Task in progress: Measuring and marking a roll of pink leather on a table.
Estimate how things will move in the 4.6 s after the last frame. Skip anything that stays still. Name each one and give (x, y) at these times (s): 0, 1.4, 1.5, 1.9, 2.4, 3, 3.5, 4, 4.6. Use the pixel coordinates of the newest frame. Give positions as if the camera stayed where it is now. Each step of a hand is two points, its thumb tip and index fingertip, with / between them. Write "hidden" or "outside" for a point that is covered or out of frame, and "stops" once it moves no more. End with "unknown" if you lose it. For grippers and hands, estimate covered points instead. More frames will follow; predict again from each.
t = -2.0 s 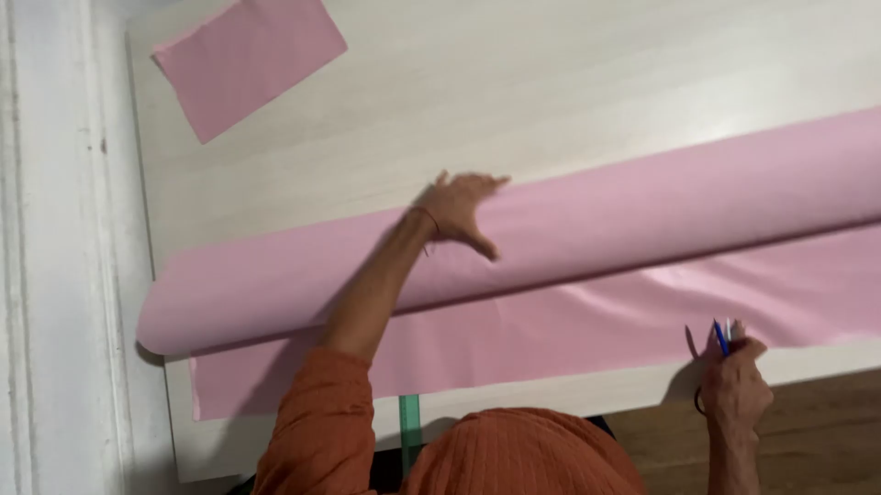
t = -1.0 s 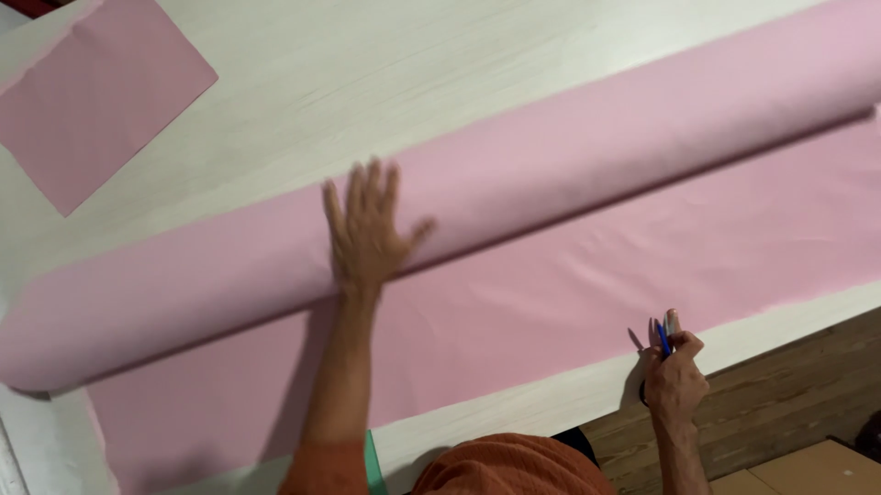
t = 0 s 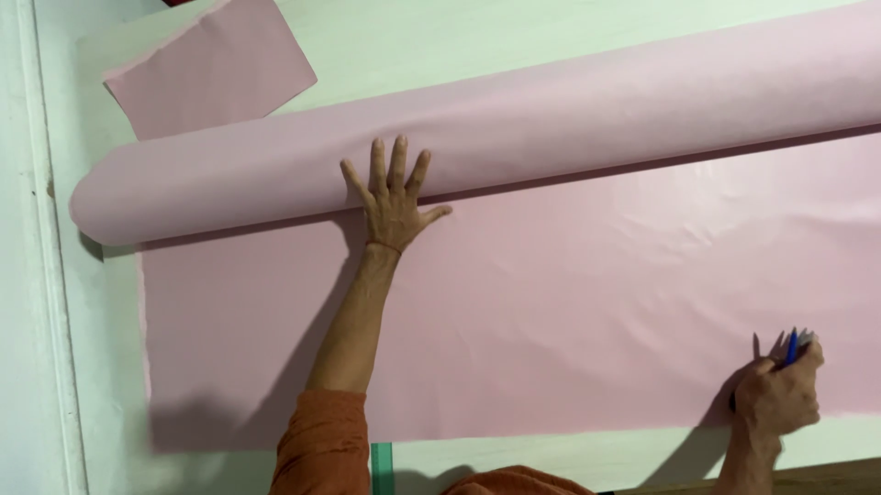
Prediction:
roll of pink leather: (496, 135) (488, 45) (488, 47) (493, 42) (452, 58) (623, 424) stops
black-handled scissors: (775, 364) (779, 358) (786, 364) (787, 374) (773, 352) (598, 378) outside stops
blue pen: (791, 349) (797, 346) (804, 353) (817, 351) (808, 320) (586, 291) (670, 456) outside outside
green transparent ruler: (383, 467) (383, 467) (383, 467) (383, 467) (383, 467) outside outside outside (855, 463)
left hand: (455, 212)/(428, 150) (397, 99)/(360, 5) (405, 91)/outside (415, 84)/outside (405, 115)/(361, 22) outside outside outside (825, 415)/(847, 366)
right hand: (791, 344)/(812, 341) (792, 349)/(816, 340) (796, 351)/(819, 351) (816, 338)/(819, 338) (791, 322)/(825, 309) (586, 301)/(582, 279) (659, 464)/(642, 446) outside outside

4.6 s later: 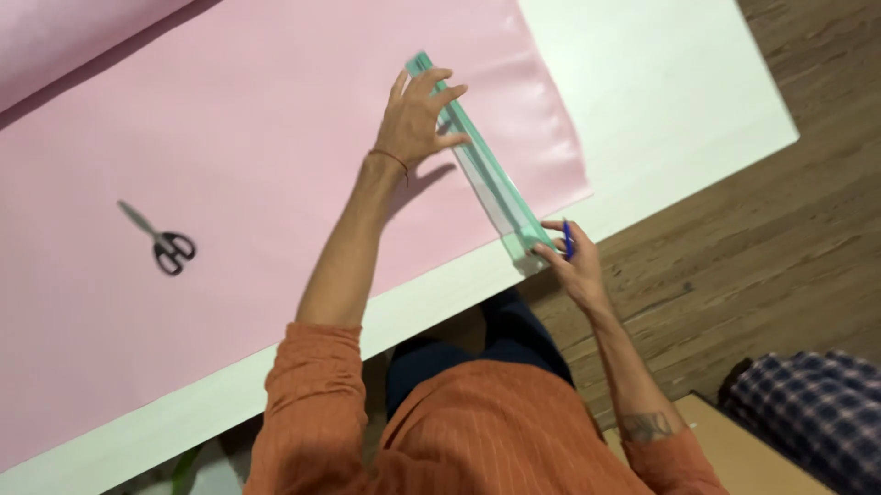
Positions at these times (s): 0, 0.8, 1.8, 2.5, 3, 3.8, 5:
blue pen: (567, 241) (592, 217) (594, 187) (631, 136) (542, 29) (504, 18) (551, 3)
green transparent ruler: (479, 165) (502, 120) (517, 125) (507, 121) (499, 121) (499, 79) (485, 96)
left hand: (470, 142)/(467, 89) (522, 136)/(468, 33) (526, 132)/(480, 42) (523, 152)/(483, 59) (508, 147)/(476, 55) (512, 109)/(477, 28) (497, 129)/(462, 42)
right hand: (537, 246)/(541, 224) (559, 225)/(605, 220) (558, 222)/(597, 182) (626, 159)/(646, 114) (554, 16)/outside outside/(498, 7) outside

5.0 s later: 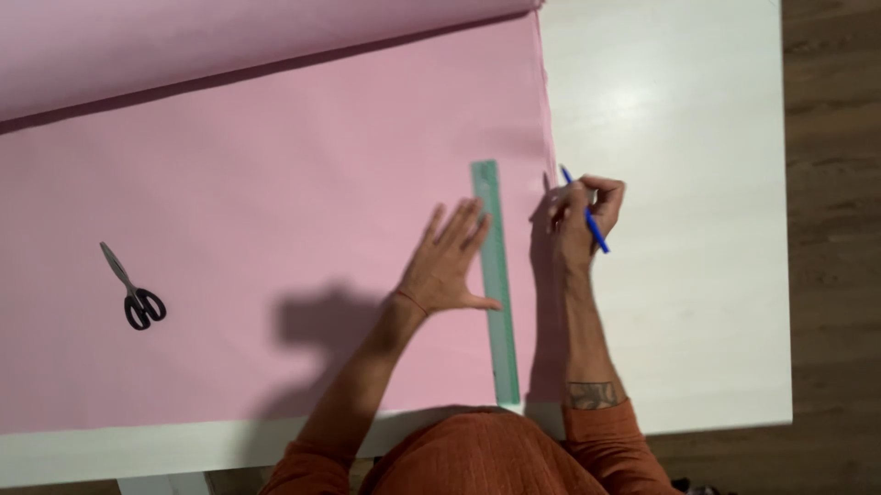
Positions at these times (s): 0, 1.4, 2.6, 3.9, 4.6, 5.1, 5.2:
black-handled scissors: (135, 293) (135, 293) (135, 293) (135, 293) (226, 254) (306, 262) (392, 278)
blue pen: (586, 212) (429, 430) (408, 213) (429, 214) (248, 255) (343, 252) (435, 273)
green transparent ruler: (496, 282) (360, 303) (380, 290) (385, 294) (342, 301) (263, 321) (258, 319)
left hand: (502, 310)/(489, 218) (360, 339)/(344, 228) (386, 322)/(371, 230) (391, 320)/(375, 229) (346, 343)/(337, 306) (272, 368)/(262, 295) (267, 368)/(260, 292)
right hand: (577, 180)/(591, 180) (388, 419)/(426, 391) (388, 189)/(401, 194) (416, 188)/(420, 189) (245, 257)/(241, 242) (336, 268)/(339, 241) (410, 276)/(422, 271)

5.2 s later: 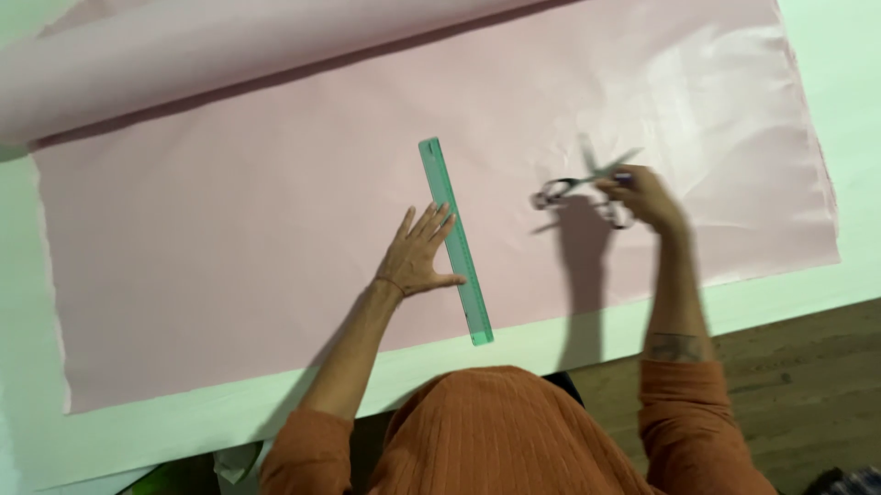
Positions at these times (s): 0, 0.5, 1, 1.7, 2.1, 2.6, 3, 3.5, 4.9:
black-handled scissors: (595, 179) (694, 212) stops
blue pen: (622, 177) (604, 288) (541, 331) (544, 330) (555, 332) (496, 163) (492, 169) (490, 166) (534, 264)
green transparent ruler: (456, 241) (463, 234) (468, 231) (469, 231) (471, 226) (475, 235) (474, 227) (475, 223) (383, 270)
left hand: (468, 286)/(454, 217) (467, 255)/(446, 176) (473, 254)/(451, 172) (474, 252)/(452, 172) (475, 251)/(455, 171) (477, 255)/(460, 183) (479, 249)/(459, 181) (479, 246)/(460, 178) (386, 284)/(354, 218)
right hand: (599, 184)/(601, 185) (581, 272)/(592, 259) (498, 351)/(531, 315) (499, 352)/(533, 317) (518, 340)/(540, 310) (476, 150)/(488, 150) (477, 152)/(490, 157) (476, 149)/(487, 155) (511, 228)/(508, 234)

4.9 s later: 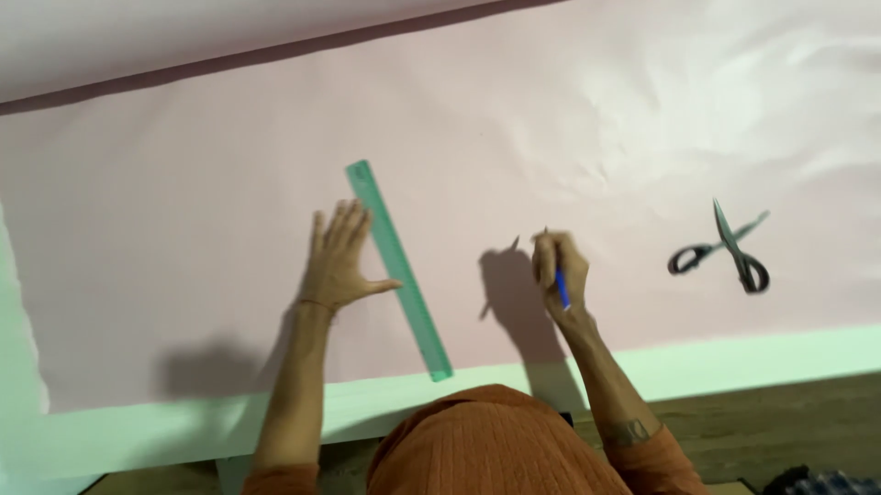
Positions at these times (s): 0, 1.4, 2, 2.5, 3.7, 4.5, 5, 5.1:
blue pen: (560, 279) (466, 380) (468, 377) (457, 259) (418, 196) (439, 204) (483, 388) (464, 418)
green transparent ruler: (399, 269) (400, 275) (400, 272) (393, 275) (390, 265) (373, 286) (308, 319) (309, 323)
left hand: (402, 285)/(371, 212) (401, 283)/(380, 200) (401, 284)/(381, 197) (393, 292)/(378, 212) (393, 289)/(378, 209) (376, 303)/(357, 224) (307, 338)/(284, 260) (308, 344)/(284, 258)
right hand: (539, 238)/(535, 244) (420, 387)/(461, 355) (423, 386)/(463, 353) (442, 236)/(453, 230) (404, 174)/(416, 181) (423, 178)/(429, 178) (459, 357)/(456, 363) (435, 386)/(439, 387)

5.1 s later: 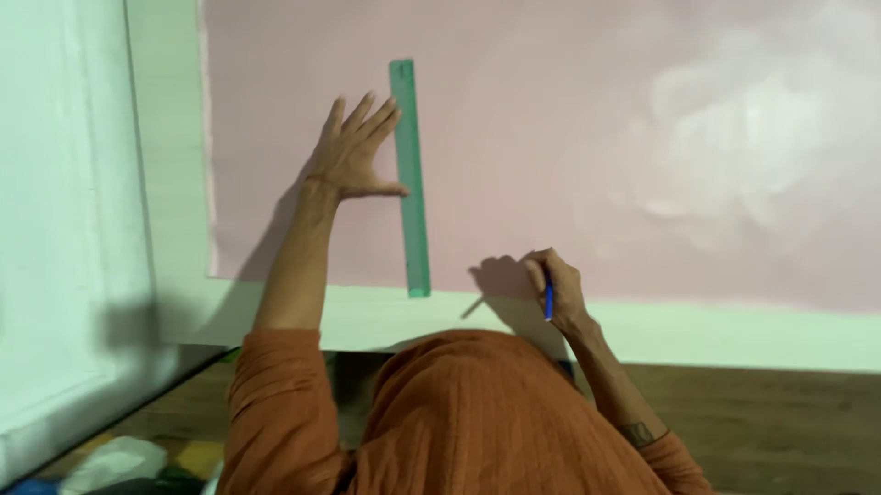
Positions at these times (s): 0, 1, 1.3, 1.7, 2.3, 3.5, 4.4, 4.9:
blue pen: (548, 296) (462, 296) (461, 298) (463, 299) (483, 152) (462, 95) (517, 245) (382, 312)
green transparent ruler: (410, 179) (408, 183) (409, 183) (411, 183) (420, 174) (426, 161) (323, 184) (292, 201)
left hand: (408, 197)/(397, 109) (405, 196)/(402, 107) (406, 194)/(402, 106) (409, 194)/(403, 104) (411, 197)/(416, 114) (424, 190)/(424, 112) (323, 205)/(306, 126) (291, 196)/(284, 134)
right hand: (524, 261)/(525, 265) (420, 298)/(458, 270) (421, 298)/(460, 272) (423, 301)/(461, 274) (474, 122)/(490, 117) (449, 70)/(461, 80) (517, 202)/(513, 202) (346, 322)/(366, 291)

